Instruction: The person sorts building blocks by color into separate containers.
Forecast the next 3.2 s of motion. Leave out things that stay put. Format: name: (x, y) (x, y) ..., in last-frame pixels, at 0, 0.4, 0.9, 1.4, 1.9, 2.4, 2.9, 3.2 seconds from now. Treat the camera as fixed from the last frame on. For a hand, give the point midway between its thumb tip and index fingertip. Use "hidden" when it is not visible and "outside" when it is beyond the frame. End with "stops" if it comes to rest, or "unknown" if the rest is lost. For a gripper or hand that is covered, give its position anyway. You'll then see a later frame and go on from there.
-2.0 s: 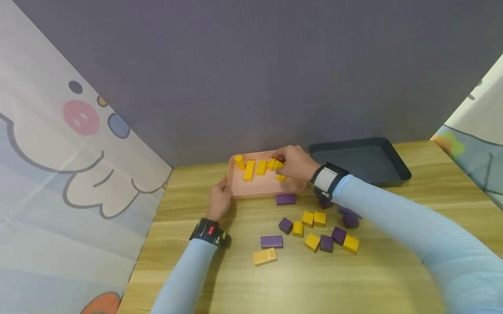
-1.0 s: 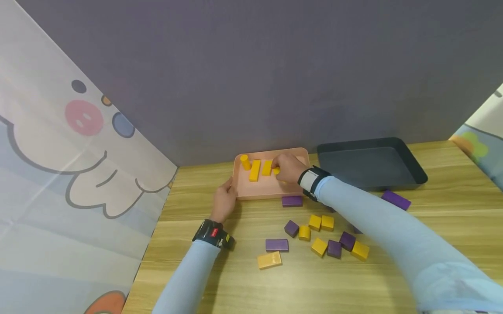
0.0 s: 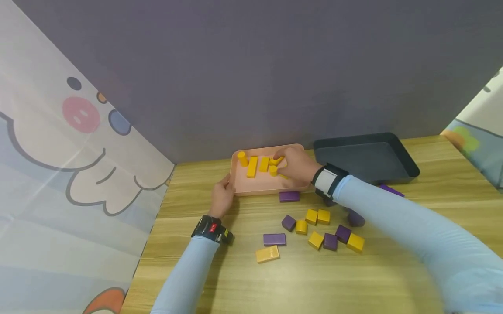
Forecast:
yellow cube block: (355, 242) (355, 242) (355, 242) (355, 240) (354, 238) (358, 232) (335, 194) (306, 161)
right hand: (276, 166) (320, 188) (353, 245) (347, 243) (350, 242) (354, 238) (328, 200) (299, 166)

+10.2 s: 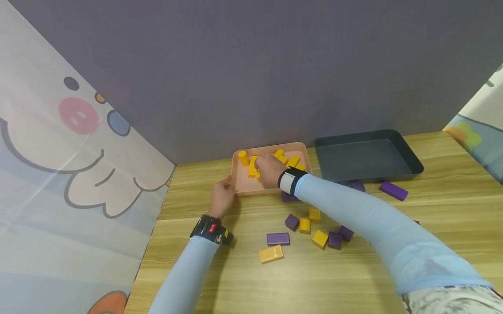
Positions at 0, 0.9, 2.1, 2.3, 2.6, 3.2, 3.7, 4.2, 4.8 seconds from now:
yellow cube block: (314, 215) (314, 215) (314, 213) (314, 213) (314, 211) (303, 193) (273, 171) (271, 174) (271, 175)
right hand: (257, 175) (282, 181) (313, 223) (313, 222) (314, 221) (300, 198) (272, 172) (271, 177) (269, 178)

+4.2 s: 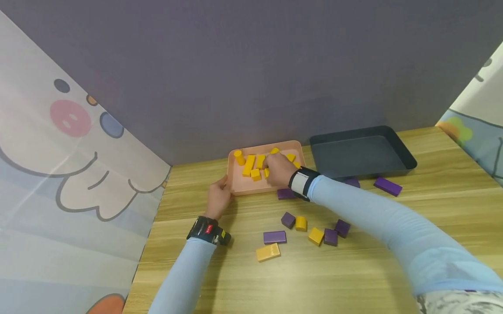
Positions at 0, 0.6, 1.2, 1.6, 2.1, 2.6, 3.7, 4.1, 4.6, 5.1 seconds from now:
flat yellow rectangular block: (268, 252) (268, 252) (268, 252) (268, 252) (268, 252) (268, 252) (239, 169) (240, 166) (243, 168) (243, 171)
left hand: (226, 181) (226, 180) (226, 181) (225, 180) (228, 186) (274, 256) (240, 172) (238, 168) (239, 174) (239, 177)
right hand: (266, 175) (264, 176) (284, 160) (313, 166) (308, 170) (307, 168) stops

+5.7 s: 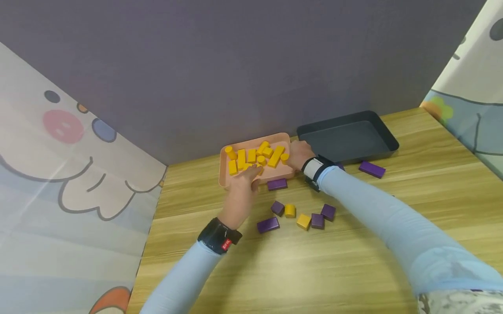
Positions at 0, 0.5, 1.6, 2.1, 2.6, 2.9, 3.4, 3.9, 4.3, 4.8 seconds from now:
yellow cylinder block: (290, 210) (290, 210) hidden (263, 186) (250, 180) (243, 177) (233, 173) (232, 174) (232, 175) (231, 178)
left hand: (260, 175) (297, 215) (296, 222) (270, 189) (223, 162) (224, 167) (235, 175) (235, 175) (240, 167) (297, 197)

